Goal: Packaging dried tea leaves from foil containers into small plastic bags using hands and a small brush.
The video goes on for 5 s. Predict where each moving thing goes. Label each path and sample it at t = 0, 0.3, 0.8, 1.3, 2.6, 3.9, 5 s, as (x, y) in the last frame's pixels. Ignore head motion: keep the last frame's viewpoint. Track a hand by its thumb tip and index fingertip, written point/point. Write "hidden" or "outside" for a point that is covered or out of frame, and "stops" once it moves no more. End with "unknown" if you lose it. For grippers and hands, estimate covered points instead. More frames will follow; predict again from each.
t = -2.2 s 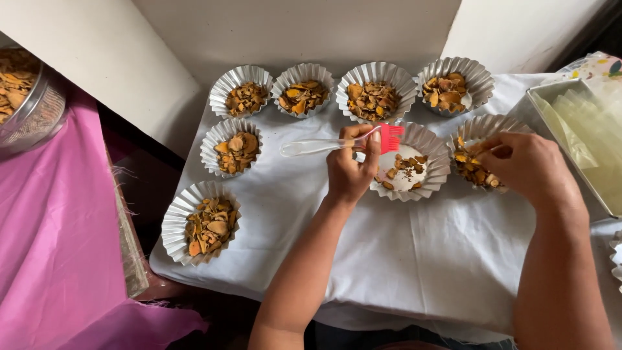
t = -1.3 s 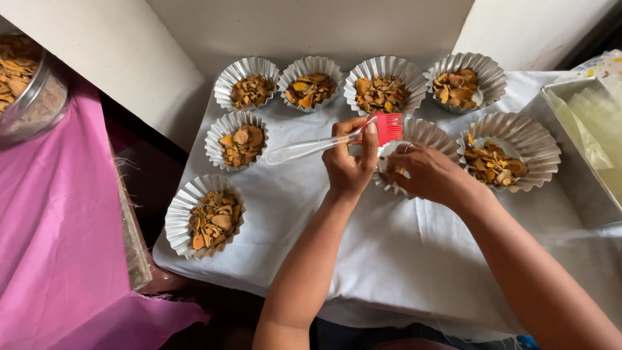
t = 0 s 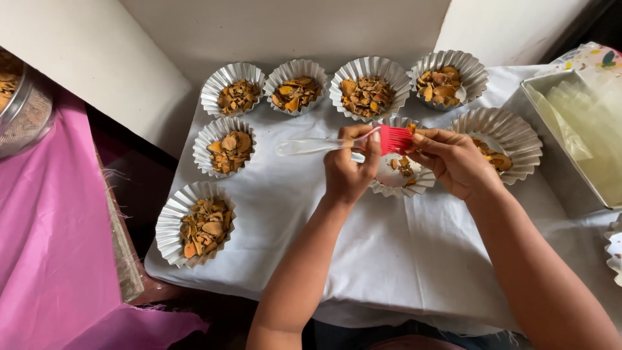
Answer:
red silicone brush with clear handle: (345, 144) (347, 143) (383, 146) (325, 132) (325, 130) (328, 132) (333, 134)
left hand: (376, 135)/(372, 131) (378, 138)/(373, 129) (400, 151)/(398, 151) (356, 121)/(352, 116) (359, 121)/(354, 119) (363, 123)/(359, 121) (369, 130)/(366, 126)
right hand: (418, 139)/(414, 136) (430, 138)/(420, 132) (480, 142)/(479, 134) (392, 170)/(392, 151) (389, 163)/(394, 162) (390, 173)/(387, 162) (429, 129)/(423, 125)

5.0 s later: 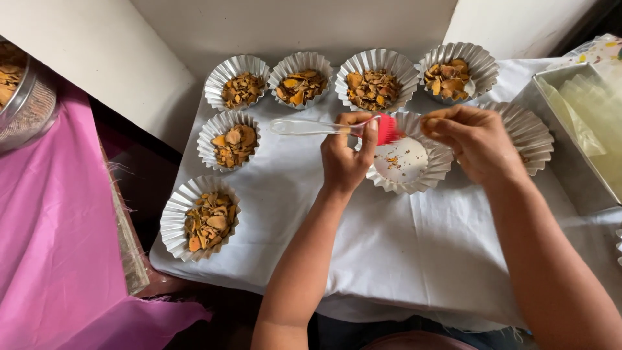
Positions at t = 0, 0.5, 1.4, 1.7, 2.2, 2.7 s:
red silicone brush with clear handle: (336, 128) (327, 127) (318, 130) (307, 135) stops
large fluted foil tin: (408, 153) (408, 153) (517, 256) (531, 245) (545, 248) (546, 244)
left hand: (374, 124)/(370, 120) (359, 119)/(355, 115) (353, 118)/(350, 115) (338, 114)/(334, 109) (329, 114)/(330, 104) (333, 112)/(334, 106)
right hand: (434, 123)/(428, 120) (471, 146)/(453, 124) (516, 322)/(507, 296) (531, 305)/(523, 289) (545, 318)/(549, 271) (553, 213)/(551, 181)

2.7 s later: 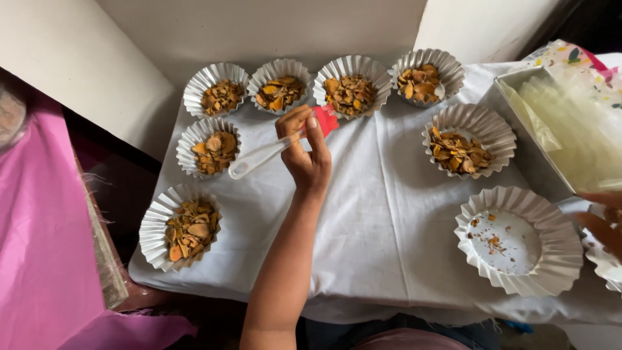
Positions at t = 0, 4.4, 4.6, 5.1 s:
red silicone brush with clear handle: (285, 144) (213, 135) stops
fluted foil tin: (468, 141) (379, 142) stops
left hand: (312, 120)/(312, 114) (346, 171)/(352, 169) (337, 170)/(341, 140) (358, 128)/(356, 111)

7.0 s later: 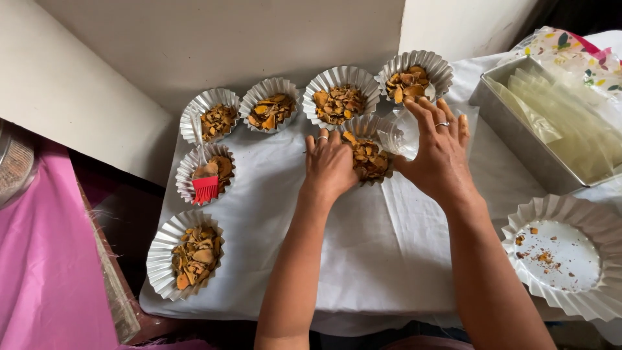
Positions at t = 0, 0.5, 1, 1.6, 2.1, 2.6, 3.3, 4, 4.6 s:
small clear plastic bag: (413, 134) (407, 135) (398, 137) (396, 135) (408, 123) (402, 130) (398, 132) (388, 140) (390, 138)
left hand: (345, 172)/(346, 165) (369, 153)/(351, 151) (376, 136)/(366, 134) (360, 129)/(358, 110) (364, 158)/(350, 136) (372, 172)/(354, 155) (361, 156)/(353, 157) (375, 134)/(368, 116) (383, 148)/(384, 143)
right hand: (395, 162)/(408, 102) (393, 163)/(405, 105) (384, 165)/(392, 106) (385, 161)/(401, 101) (385, 150)/(426, 91) (384, 158)/(414, 98) (382, 162)/(409, 103) (372, 171)/(392, 109) (373, 168)/(394, 109)

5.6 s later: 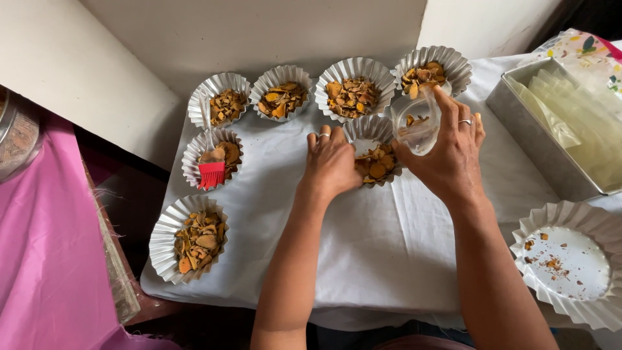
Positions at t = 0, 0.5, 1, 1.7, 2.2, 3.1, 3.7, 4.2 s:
small clear plastic bag: (417, 122) (414, 124) (407, 130) (414, 126) (410, 128) (405, 127) (417, 116) (414, 119)
left hand: (362, 173)/(348, 164) (354, 167)/(350, 165) (378, 120)/(370, 123) (391, 167)/(376, 146) (381, 168)/(373, 162) (381, 116)/(385, 111) (385, 165)/(379, 151) (374, 161)/(371, 164)
right hand: (396, 150)/(436, 90) (394, 152)/(433, 91) (393, 158)/(418, 94) (400, 154)/(424, 91) (396, 157)/(420, 96) (390, 153)/(419, 90) (396, 142)/(435, 85) (395, 147)/(428, 87)

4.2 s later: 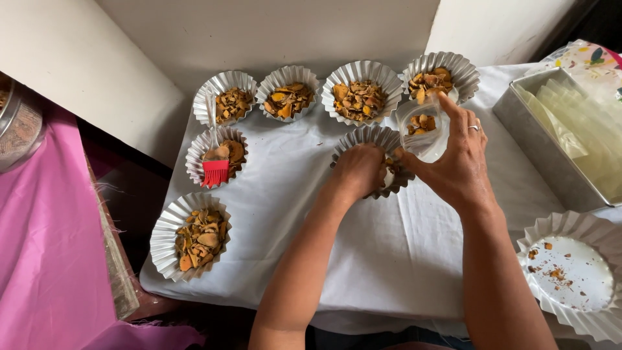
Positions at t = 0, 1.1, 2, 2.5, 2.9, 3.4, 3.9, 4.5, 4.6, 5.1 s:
small clear plastic bag: (423, 126) (419, 130) (415, 134) (414, 132) (415, 145) (427, 127) (424, 130) stops
left hand: (378, 166)/(376, 170) (378, 189)/(372, 175) (370, 126)/(358, 122) (402, 143)/(391, 125) (425, 172)/(409, 154) (387, 170)/(389, 172) (349, 166)/(350, 161) (384, 192)/(389, 172) (386, 189)/(387, 167) (389, 182)/(386, 175)
right hand: (402, 154)/(438, 95) (400, 159)/(432, 100) (395, 164)/(429, 101) (394, 165)/(434, 95) (395, 163)/(410, 105) (401, 152)/(445, 88) stops

